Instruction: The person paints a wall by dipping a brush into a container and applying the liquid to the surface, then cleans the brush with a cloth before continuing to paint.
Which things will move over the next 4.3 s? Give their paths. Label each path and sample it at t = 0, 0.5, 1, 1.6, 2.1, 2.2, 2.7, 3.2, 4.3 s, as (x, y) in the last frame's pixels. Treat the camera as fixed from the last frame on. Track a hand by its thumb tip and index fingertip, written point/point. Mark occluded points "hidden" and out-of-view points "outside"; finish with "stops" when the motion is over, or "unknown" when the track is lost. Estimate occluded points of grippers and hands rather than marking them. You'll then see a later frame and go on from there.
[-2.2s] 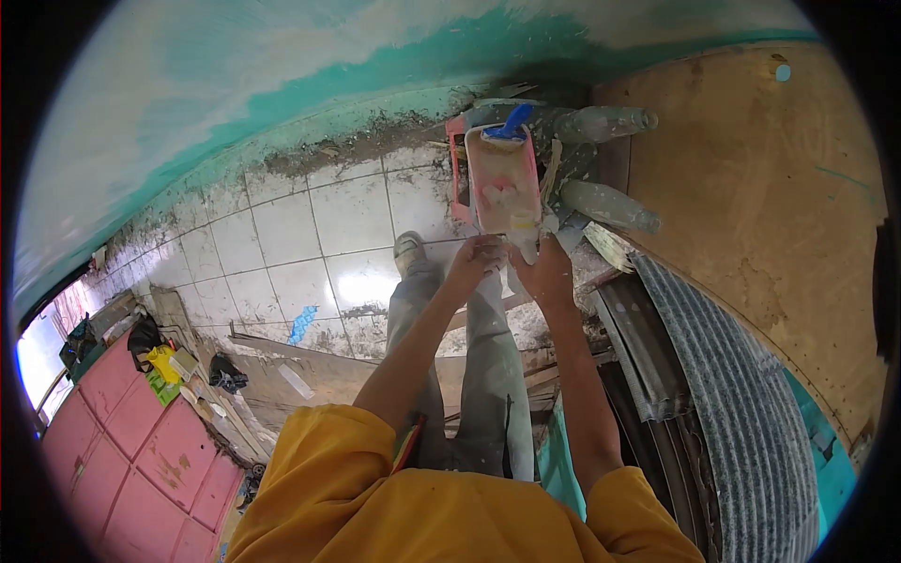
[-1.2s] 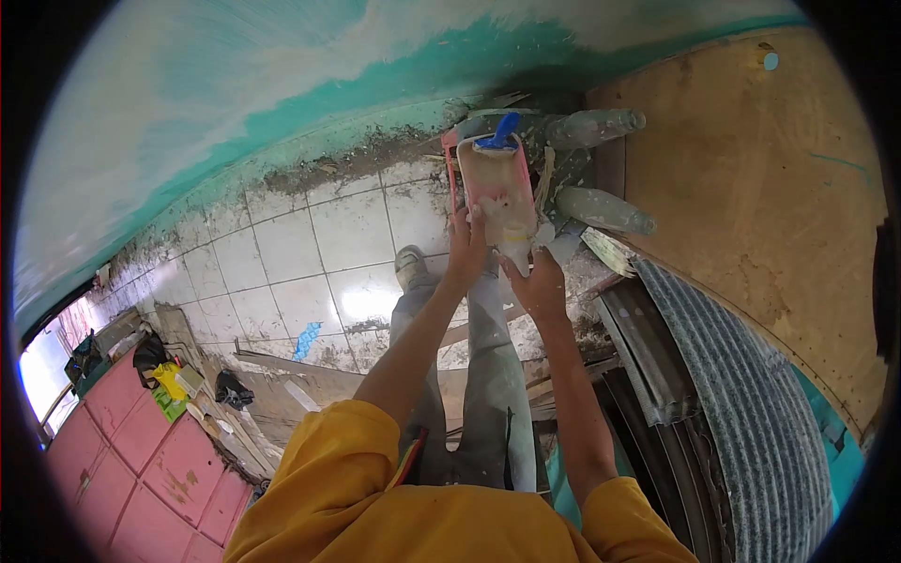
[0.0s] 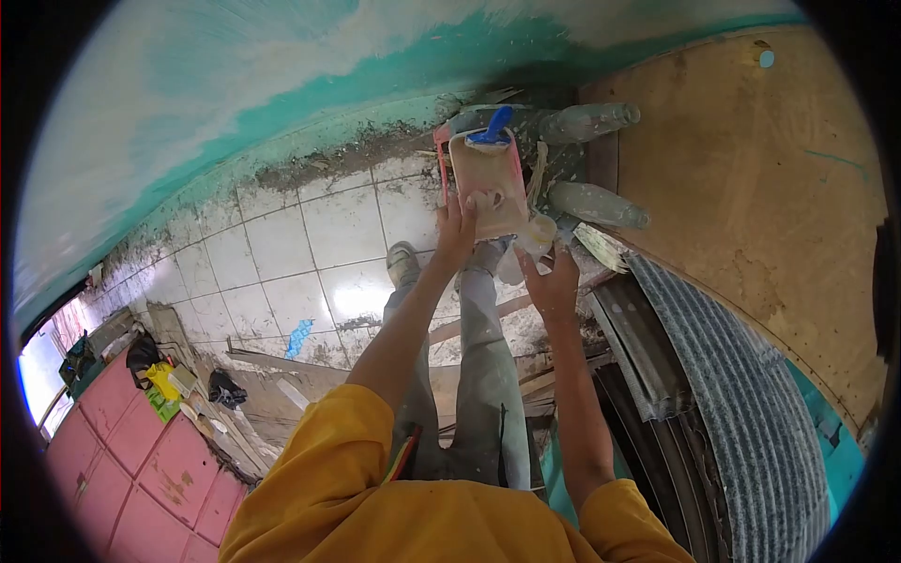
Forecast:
pink rectangular plastic paint container: (489, 184) (467, 180) (403, 154) (374, 157) (252, 254) (217, 273) (171, 341) (150, 384) (74, 363)
blue-handled paintbrush: (493, 131) (479, 125) (409, 85) (402, 64) (339, 59) (289, 126) (194, 332) (223, 350) (75, 305)
small translucent plastic cup: (535, 235) (527, 234) (528, 195) (516, 194) (447, 460) (447, 460) hidden hidden hidden
left hand: (471, 204)/(465, 193) (440, 193)/(445, 185) (373, 179)/(384, 164) (328, 188)/(354, 167) (169, 289)/(244, 220) (135, 304)/(219, 233) (109, 368)/(190, 301) (107, 421)/(175, 324) (67, 395)/(103, 332)
right hand: (518, 254)/(539, 234) (507, 252)/(528, 229) (505, 196)/(534, 182) (506, 194)/(550, 179) (75, 146)/(205, 5) (69, 265)/(161, 206) (81, 482)/(144, 480) unknown

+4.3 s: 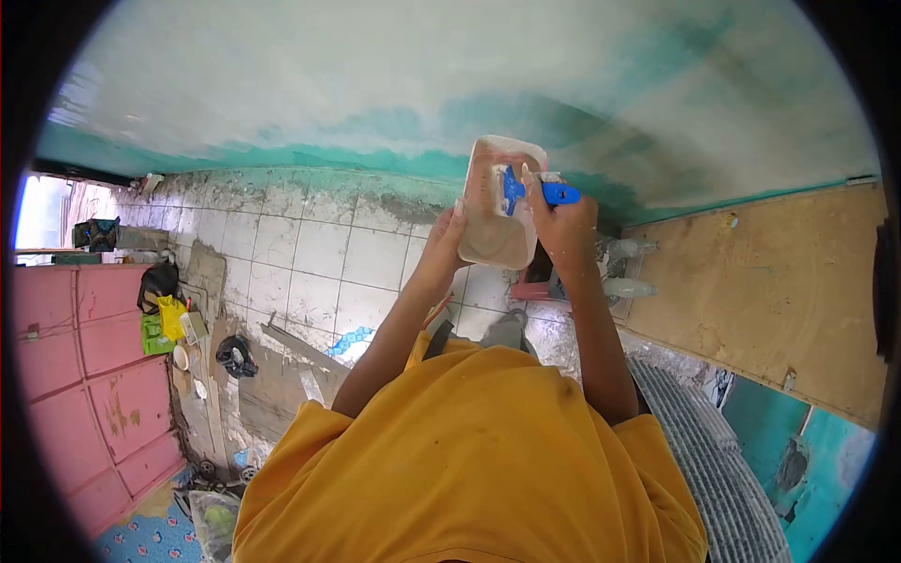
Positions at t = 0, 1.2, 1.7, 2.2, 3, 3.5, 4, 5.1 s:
pink rectangular plastic paint container: (501, 203) (438, 159) (438, 176) (420, 177) (416, 182) (409, 180) (413, 178) (402, 189)
blue-handled paintbrush: (531, 191) (462, 183) (479, 146) (454, 184) (441, 178) (458, 183) (450, 163) (415, 160)
left hand: (457, 204)/(474, 207) (382, 157)/(415, 164) (380, 177)/(415, 180) (362, 178)/(403, 181) (358, 185)/(398, 189) (355, 189)/(393, 190) (369, 202)/(395, 196) (358, 212)/(388, 205)
right hand: (532, 185)/(541, 201) (457, 158)/(474, 184) (479, 129)/(488, 160) (449, 164)/(464, 185) (438, 166)/(454, 185) (446, 160)/(464, 191) (442, 151)/(457, 173) (414, 141)/(433, 162)

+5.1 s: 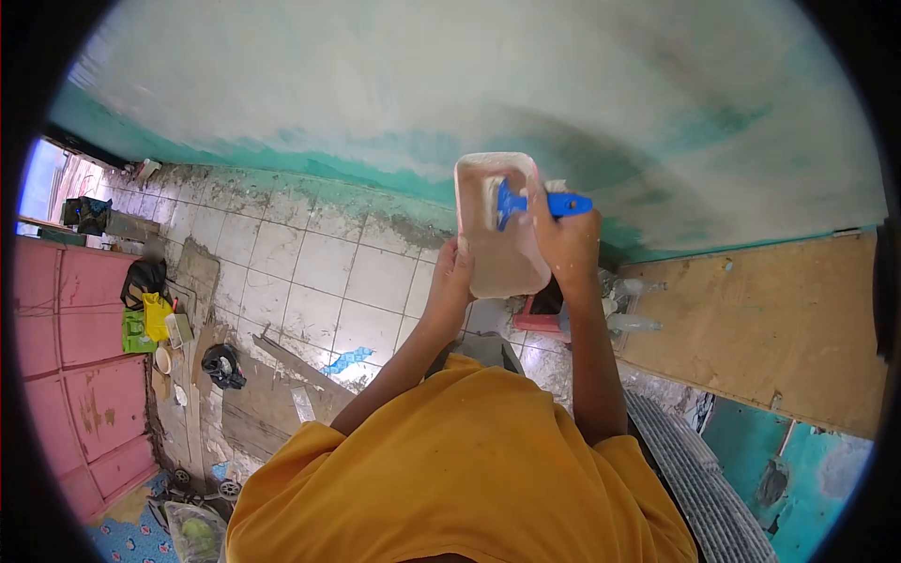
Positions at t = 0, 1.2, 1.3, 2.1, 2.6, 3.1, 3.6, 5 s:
pink rectangular plastic paint container: (501, 225) (491, 224) (488, 223) (493, 228) (477, 216) (483, 217) stops
blue-handled paintbrush: (532, 204) (534, 224) (536, 243) (532, 208) (541, 218) (516, 195) (535, 207) (538, 216)
left hand: (463, 242)/(475, 237) (442, 235)/(465, 227) (438, 234)/(460, 227) (448, 242)/(464, 233) (436, 242)/(451, 230) (441, 240)/(456, 228) stops
right hand: (539, 188)/(545, 208) (539, 211)/(544, 227) (541, 219)/(547, 233) (534, 194)/(544, 216) (541, 189)/(547, 213) (515, 177)/(525, 198) (531, 185)/(542, 208) (533, 189)/(545, 208)

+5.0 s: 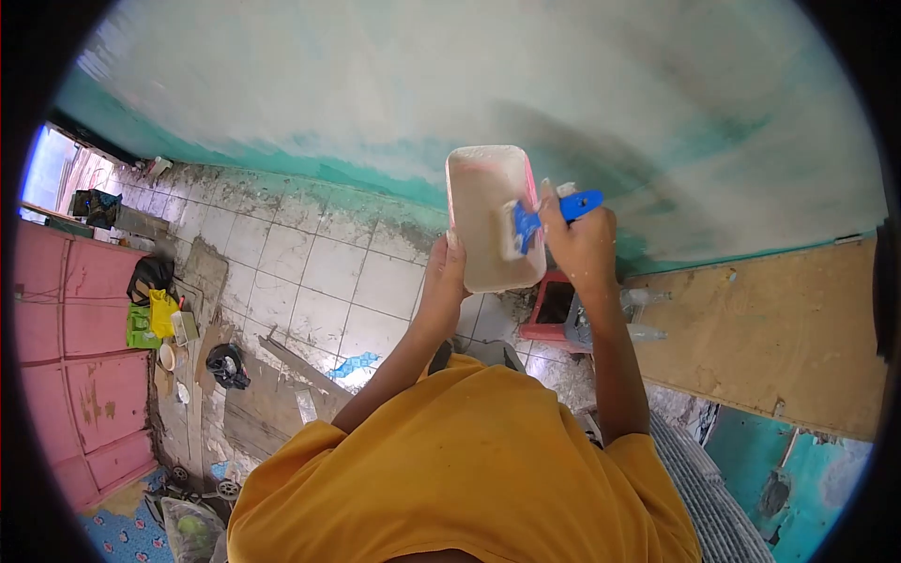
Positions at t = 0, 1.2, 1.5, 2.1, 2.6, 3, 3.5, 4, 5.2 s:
pink rectangular plastic paint container: (496, 218) (500, 211) (497, 211) (499, 211) (505, 215) (506, 217) (510, 223) (514, 227) (523, 235)
blue-handled paintbrush: (546, 217) (542, 178) (544, 183) (545, 185) (537, 214) (560, 216) (546, 199) (559, 224) (564, 196)
left hand: (449, 234)/(470, 228) (453, 224)/(469, 220) (449, 225)/(465, 218) (448, 224)/(470, 218) (459, 225)/(480, 222) (458, 228)/(479, 222) (461, 232)/(481, 227) (468, 235)/(486, 229) (475, 246)/(492, 237)
right hand: (541, 192)/(553, 210) (543, 166)/(551, 189) (550, 168)/(554, 191) (545, 171)/(552, 192) (536, 193)/(548, 216) (558, 186)/(565, 209) (545, 188)/(557, 206) (552, 202)/(561, 224) (576, 178)/(575, 204)

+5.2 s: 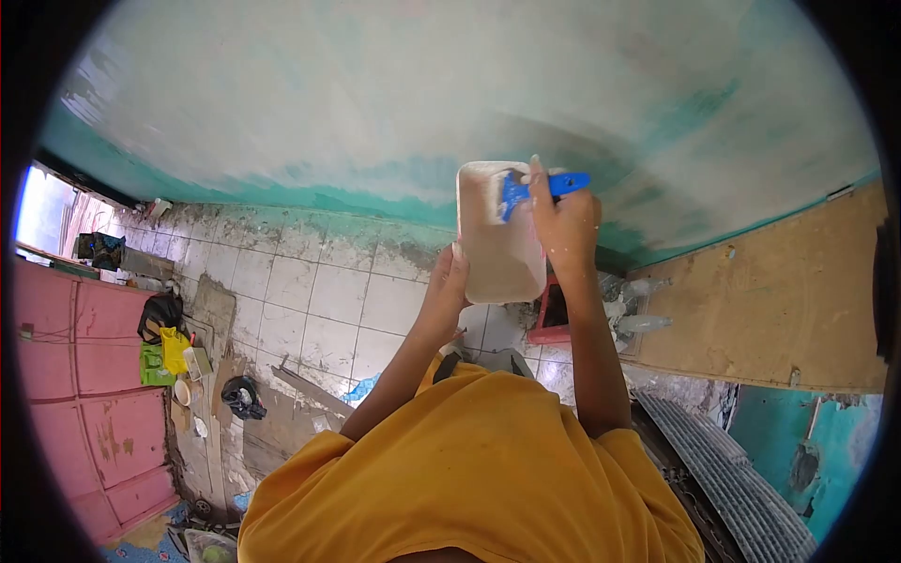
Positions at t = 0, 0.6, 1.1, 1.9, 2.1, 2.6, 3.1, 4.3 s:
pink rectangular plastic paint container: (501, 232) (482, 224) (490, 228) (489, 217) (489, 219) (497, 223) (515, 224) (487, 189)
blue-handled paintbrush: (532, 190) (532, 214) (526, 203) (528, 202) (536, 210) (532, 202) (568, 203) (524, 158)
left hand: (455, 246)/(474, 239) (437, 237)/(455, 232) (439, 237)/(461, 233) (443, 230)/(459, 226) (443, 229)/(457, 226) (450, 234)/(468, 230) (479, 238)/(486, 234) (449, 205)/(460, 205)
right hand: (540, 171)/(544, 196) (527, 200)/(538, 220) (521, 191)/(529, 211) (536, 186)/(545, 210) (537, 197)/(542, 216) (538, 182)/(542, 199) (563, 187)/(566, 204) (515, 143)/(527, 160)

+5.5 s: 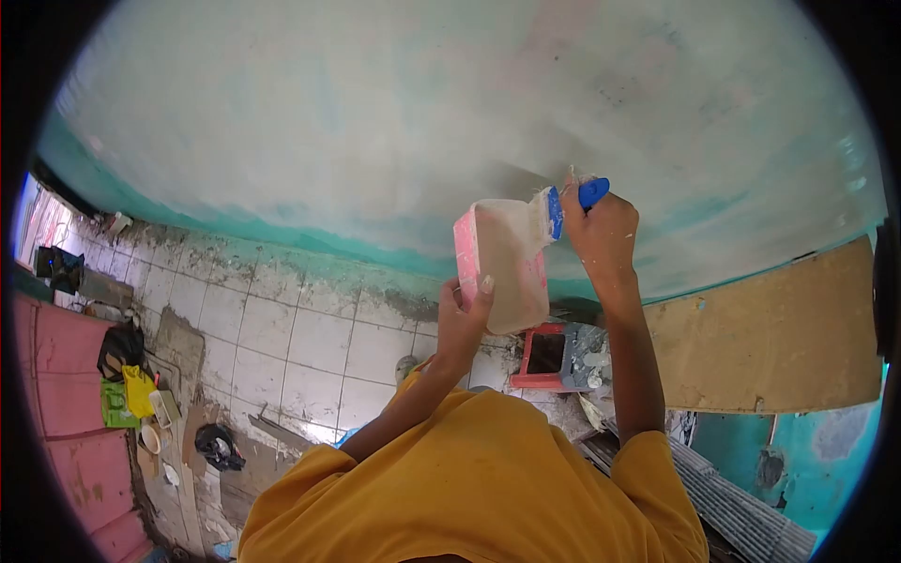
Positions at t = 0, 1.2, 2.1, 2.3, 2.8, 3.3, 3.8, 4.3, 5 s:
pink rectangular plastic paint container: (501, 266) (544, 258) (555, 272) (568, 274) (550, 271) (513, 240) (506, 240) (502, 246) (484, 260)
blue-handled paintbrush: (567, 208) (639, 240) (694, 222) (754, 186) (685, 221) (651, 226) (748, 162) (695, 178) (644, 197)
left hand: (487, 282)/(468, 279) (535, 268)/(504, 266) (550, 279)/(527, 281) (563, 281)/(541, 281) (544, 273)/(522, 276) (494, 238)/(481, 244) (486, 236)/(473, 245) (484, 247)/(476, 253) (464, 263)/(459, 268)
right hand: (566, 184)/(581, 209) (641, 228)/(638, 225) (703, 208)/(698, 210) (762, 178)/(757, 176) (695, 211)/(689, 213) (661, 216)/(655, 216) (760, 156)/(754, 155) (703, 161)/(700, 167) (658, 183)/(653, 188)

